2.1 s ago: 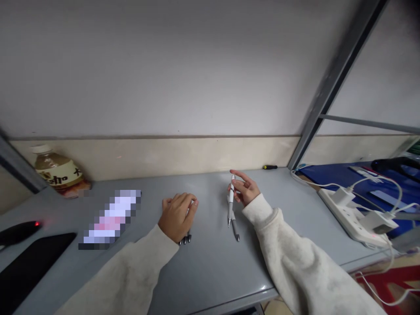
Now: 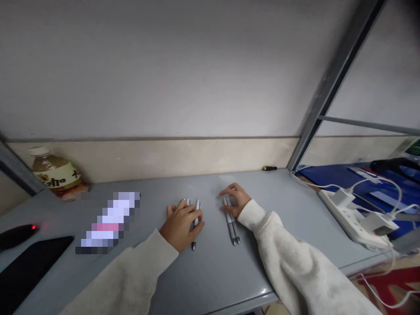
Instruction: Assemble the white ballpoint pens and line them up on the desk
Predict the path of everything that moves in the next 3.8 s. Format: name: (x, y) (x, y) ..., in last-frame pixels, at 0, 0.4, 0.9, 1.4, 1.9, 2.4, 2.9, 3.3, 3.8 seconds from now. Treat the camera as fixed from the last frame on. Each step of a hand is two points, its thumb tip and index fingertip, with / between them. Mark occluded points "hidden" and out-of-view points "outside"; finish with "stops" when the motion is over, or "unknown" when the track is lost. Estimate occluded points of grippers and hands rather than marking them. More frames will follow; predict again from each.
white ballpoint pen with grey grip: (196, 224) (201, 223) (206, 207) (208, 203) (208, 203) (207, 204) (208, 204) stops
left hand: (202, 221)/(200, 225) (205, 223)/(207, 226) (198, 207)/(199, 211) (195, 205)/(195, 216) (196, 205)/(198, 211) (194, 204)/(193, 216) (196, 207)/(197, 213) (197, 207)/(198, 213) (198, 207)/(202, 207)
right hand: (222, 209)/(218, 197) (213, 220)/(206, 204) (216, 203)/(216, 207) (215, 208)/(214, 200) (216, 203)/(217, 206) (216, 205)/(215, 201) (217, 206)/(216, 202) (217, 208)/(214, 201) (224, 205)/(218, 202)

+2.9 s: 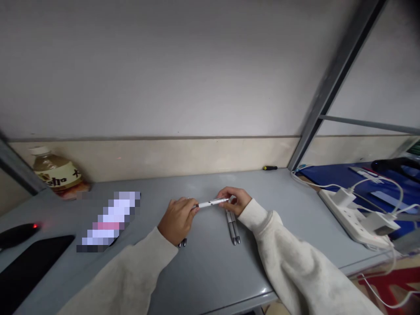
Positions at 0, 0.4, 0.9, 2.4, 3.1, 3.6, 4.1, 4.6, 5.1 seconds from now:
right hand: (218, 205)/(216, 201) (217, 208)/(214, 201) (224, 205)/(218, 201) (218, 200)/(216, 208) (217, 202)/(219, 204) (218, 199)/(223, 208) (217, 204)/(222, 210) (215, 214)/(214, 202) (220, 195)/(221, 201)

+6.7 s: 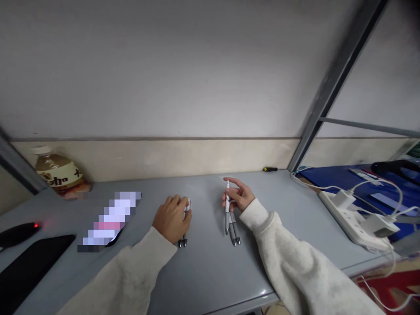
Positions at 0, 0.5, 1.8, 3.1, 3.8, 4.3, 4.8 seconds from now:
white ballpoint pen with grey grip: (227, 207) (227, 223) stops
white ballpoint pen with grey grip: (187, 222) (187, 222) (201, 219) (206, 205) (206, 206) (206, 206) (209, 205)
left hand: (186, 209)/(186, 209) (187, 209)/(189, 210) (200, 220)/(196, 226) (197, 207)/(196, 216) (196, 205)/(195, 213) (197, 206)/(196, 215) (198, 208)/(198, 214)
right hand: (224, 188)/(222, 179) (214, 208)/(218, 196) (214, 213)/(210, 200) (217, 199)/(219, 207) (216, 202)/(220, 208) (217, 205)/(216, 201) (219, 207)/(217, 206)

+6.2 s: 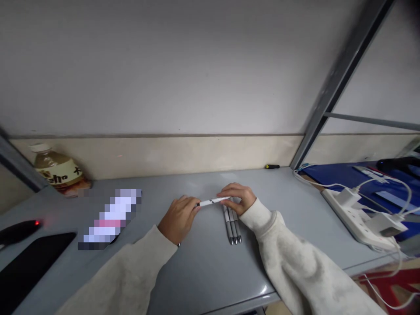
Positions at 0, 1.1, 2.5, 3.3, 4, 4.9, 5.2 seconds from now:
white ballpoint pen with grey grip: (209, 202) (208, 203) (207, 207) (210, 204) (230, 206) (226, 210) (221, 219)
left hand: (199, 206)/(200, 210) (198, 206)/(200, 211) (197, 204)/(195, 214) (202, 208)/(204, 216) (186, 202)/(181, 197) (187, 208)/(183, 205) (186, 209)/(183, 207)
right hand: (219, 202)/(214, 199) (219, 196)/(223, 208) (218, 202)/(224, 216) (218, 197)/(217, 195) (231, 182)/(228, 177) (222, 188)/(220, 179) (215, 201)/(214, 192)

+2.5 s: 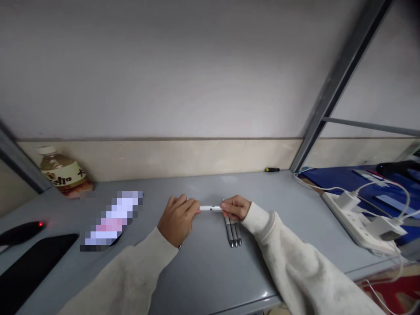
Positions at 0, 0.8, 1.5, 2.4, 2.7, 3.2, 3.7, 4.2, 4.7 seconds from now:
white ballpoint pen with grey grip: (207, 208) (210, 205) (230, 208) (226, 211) (222, 221) (223, 225) stops
white ballpoint pen with grey grip: (182, 225) (182, 225) (182, 225) (182, 225) (182, 225) (182, 224) (201, 216) (205, 207) (205, 205)
left hand: (198, 206)/(196, 216) (203, 209)/(205, 218) (187, 204)/(182, 199) (187, 210)/(183, 207) (187, 211)/(184, 209) (185, 212)/(186, 208) (207, 216)/(207, 216) (201, 206)/(195, 211) (197, 204)/(196, 214)
right hand: (218, 204)/(224, 218) (219, 199)/(218, 197) (231, 184)/(228, 180) (223, 190)/(221, 181) (215, 203)/(215, 194) (216, 207)/(217, 198) (211, 208)/(216, 216) (217, 199)/(219, 219) (215, 204)/(217, 211)

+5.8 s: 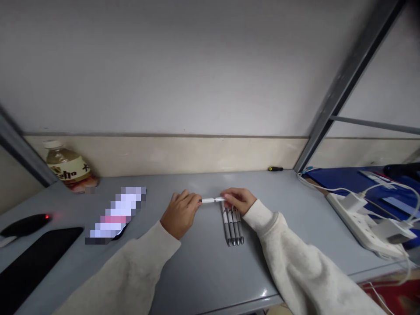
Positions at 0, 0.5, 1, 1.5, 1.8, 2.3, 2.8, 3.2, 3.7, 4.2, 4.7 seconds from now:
left hand: (200, 201)/(200, 208) (200, 202)/(201, 209) (200, 204)/(208, 202) (198, 201)/(204, 201) (202, 204)/(204, 207) (202, 204)/(204, 207) (202, 204)/(204, 207) (202, 205)/(204, 208) (203, 207)/(205, 212) (204, 207)/(204, 213) (204, 206)/(200, 217)
right hand: (220, 200)/(219, 198) (220, 205)/(218, 198) (229, 201)/(225, 197) (232, 198)/(228, 195) (222, 204)/(219, 200) (220, 202)/(219, 202) (222, 198)/(225, 207) (220, 204)/(225, 203) (222, 199)/(223, 201) (221, 206)/(222, 204) (223, 202)/(219, 199)

